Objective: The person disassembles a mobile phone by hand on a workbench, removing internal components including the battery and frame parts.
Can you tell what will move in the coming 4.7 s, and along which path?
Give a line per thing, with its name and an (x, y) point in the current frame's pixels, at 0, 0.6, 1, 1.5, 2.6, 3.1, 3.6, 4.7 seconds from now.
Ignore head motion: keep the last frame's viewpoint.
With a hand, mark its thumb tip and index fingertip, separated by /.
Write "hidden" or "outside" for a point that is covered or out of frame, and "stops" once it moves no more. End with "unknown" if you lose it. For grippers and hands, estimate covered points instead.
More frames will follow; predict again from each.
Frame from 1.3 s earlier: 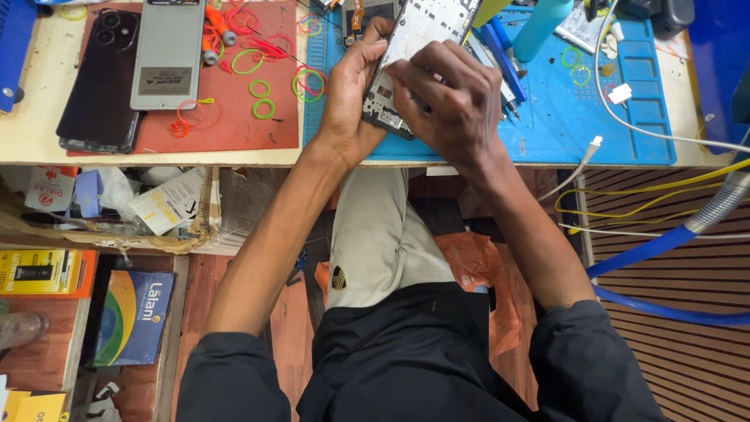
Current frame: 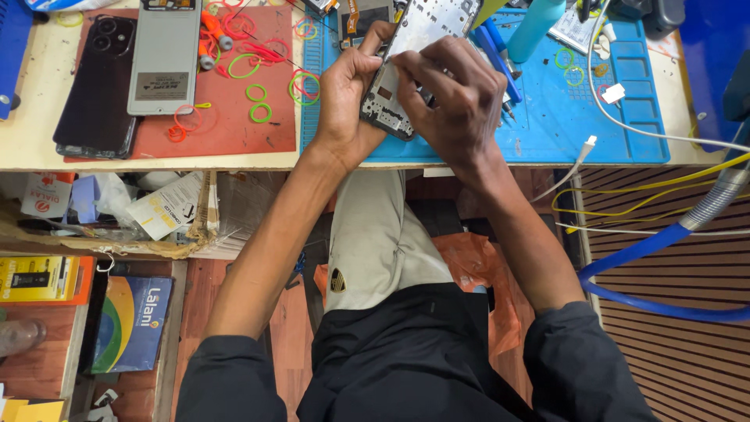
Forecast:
silver phone frame with black edges: (420, 56) (423, 53) (423, 47) (423, 51) (422, 48) (421, 42) stops
left hand: (375, 57)/(401, 31) (378, 57)/(411, 20) (376, 53)/(408, 22) (375, 53)/(407, 17) (375, 47)/(410, 15) (371, 38)/(413, 14) (378, 40)/(416, 36) (378, 39)/(414, 36)
right hand: (405, 69)/(402, 58) (415, 58)/(412, 44) (404, 66)/(402, 55) (410, 61)/(408, 49) (397, 80)/(392, 71) (401, 73)/(395, 64) (399, 81)/(394, 73) (403, 72)/(396, 64)

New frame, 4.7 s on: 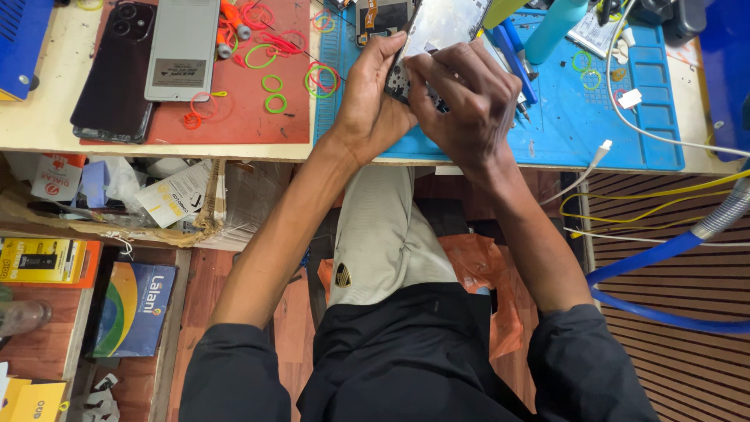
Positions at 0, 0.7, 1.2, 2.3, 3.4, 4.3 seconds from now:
silver phone frame with black edges: (441, 35) (438, 36) (436, 34) (435, 38) (437, 38) (449, 68)
left hand: (395, 35)/(431, 33) (394, 30)/(430, 30) (392, 35)/(434, 31) (395, 34)/(440, 32) (394, 34)/(435, 33) (380, 14)/(458, 17)
right hand: (419, 70)/(413, 61) (408, 83)/(406, 79) (409, 81)/(406, 74) (406, 96)/(399, 88) (403, 97)/(399, 88) (440, 54)/(438, 38)

